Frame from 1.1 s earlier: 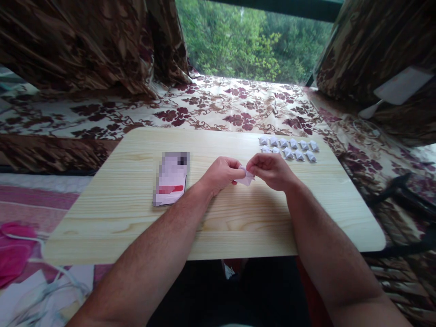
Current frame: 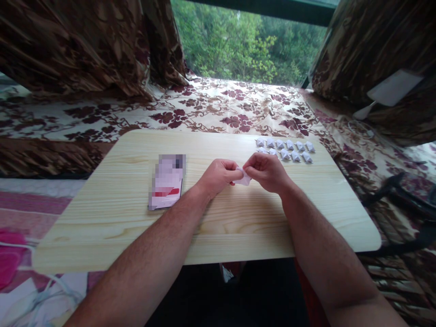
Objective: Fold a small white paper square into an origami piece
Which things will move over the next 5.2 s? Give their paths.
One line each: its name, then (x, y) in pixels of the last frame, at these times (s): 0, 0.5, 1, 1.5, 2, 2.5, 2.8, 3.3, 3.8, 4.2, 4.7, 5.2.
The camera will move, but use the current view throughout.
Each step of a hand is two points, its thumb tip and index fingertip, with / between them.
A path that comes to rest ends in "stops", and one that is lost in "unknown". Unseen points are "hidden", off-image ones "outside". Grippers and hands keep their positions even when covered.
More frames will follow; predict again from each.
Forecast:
small white folded paper: (243, 177) (243, 178) (243, 177) (244, 177) (244, 175) (242, 172) (242, 173) (242, 172) (241, 174) (241, 176) (242, 174) (234, 164)
left hand: (243, 174)/(241, 178) (244, 174)/(242, 178) (245, 174)/(242, 178) (246, 175)/(242, 179) (246, 172)/(242, 175) (245, 170)/(240, 176) (245, 171)/(241, 176) (244, 170)/(241, 173) (243, 170)/(242, 172) (244, 171)/(242, 174) (246, 169)/(243, 172) (240, 160)/(234, 160)

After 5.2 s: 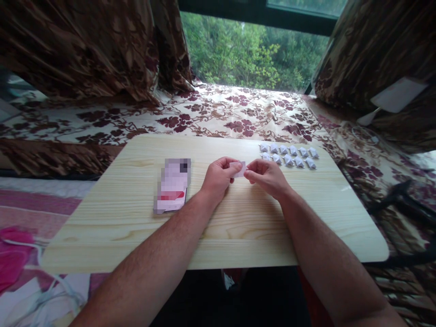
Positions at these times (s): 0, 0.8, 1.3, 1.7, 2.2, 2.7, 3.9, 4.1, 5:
small white folded paper: (239, 169) (242, 171) (240, 168) (239, 167) (241, 166) (240, 164) (244, 182) (245, 183) (249, 188)
left hand: (245, 165)/(239, 165) (245, 169)/(242, 161) (242, 166)/(239, 159) (243, 164)/(238, 159) (245, 169)/(242, 157) (244, 167)/(239, 156) (245, 176)/(243, 181) (245, 179)/(245, 181) (248, 186)/(247, 188)
right hand: (244, 172)/(247, 174) (247, 169)/(249, 173) (245, 173)/(248, 173) (244, 177)/(246, 171) (246, 172)/(249, 170) (245, 172)/(247, 171) (249, 176)/(250, 176) stops

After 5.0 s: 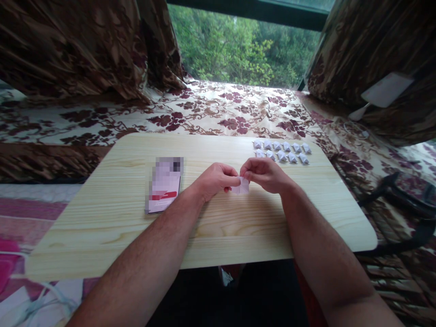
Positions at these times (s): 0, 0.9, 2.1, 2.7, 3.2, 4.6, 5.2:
left hand: (240, 183)/(240, 185) (240, 184)/(240, 185) (239, 183)/(239, 186) (240, 183)/(239, 185) (240, 183)/(240, 185) (243, 173)/(239, 176) (243, 173)/(237, 176)

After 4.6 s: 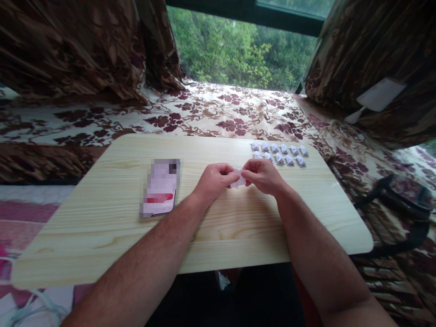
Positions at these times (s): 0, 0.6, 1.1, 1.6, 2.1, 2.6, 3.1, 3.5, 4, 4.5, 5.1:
small white folded paper: (238, 180) (236, 181) (236, 181) (236, 182) (231, 168) stops
left hand: (241, 176)/(237, 178) (240, 175)/(235, 179) (240, 174)/(234, 179) (238, 174)/(234, 179) (238, 171)/(234, 175) (240, 170)/(233, 176) (239, 171)/(234, 175) (235, 171)/(233, 177) (234, 170)/(232, 175) (234, 170)/(231, 174) (234, 169)/(230, 172)
right hand: (241, 174)/(242, 177) (239, 175)/(240, 179) (238, 174)/(241, 179) (237, 176)/(240, 178) (237, 169)/(242, 165) (236, 171)/(241, 168) (239, 169)/(240, 169) (239, 170)/(238, 171) (239, 170)/(234, 174) (238, 171)/(233, 174) (240, 168)/(238, 165)

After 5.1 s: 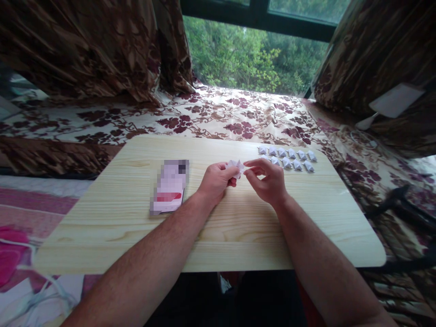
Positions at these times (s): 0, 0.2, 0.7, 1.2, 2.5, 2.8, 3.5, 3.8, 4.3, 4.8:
right hand: (247, 170)/(246, 168) (247, 165)/(249, 173) stops

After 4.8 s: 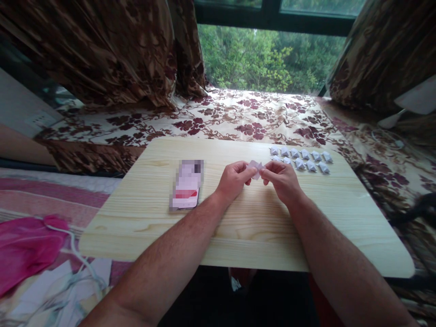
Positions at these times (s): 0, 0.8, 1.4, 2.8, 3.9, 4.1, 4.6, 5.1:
left hand: (256, 169)/(255, 174) (257, 170)/(252, 177) (260, 173)/(254, 180) (252, 168)/(252, 160) (256, 169)/(254, 166) (255, 172)/(254, 170) (254, 173)/(255, 171) (258, 171)/(251, 168)
right hand: (259, 170)/(263, 175) (258, 170)/(262, 174) (259, 174)/(262, 177) (260, 167)/(260, 166) (259, 171)/(260, 171) (259, 173)/(260, 172) (262, 173)/(260, 172) (261, 171)/(261, 159)

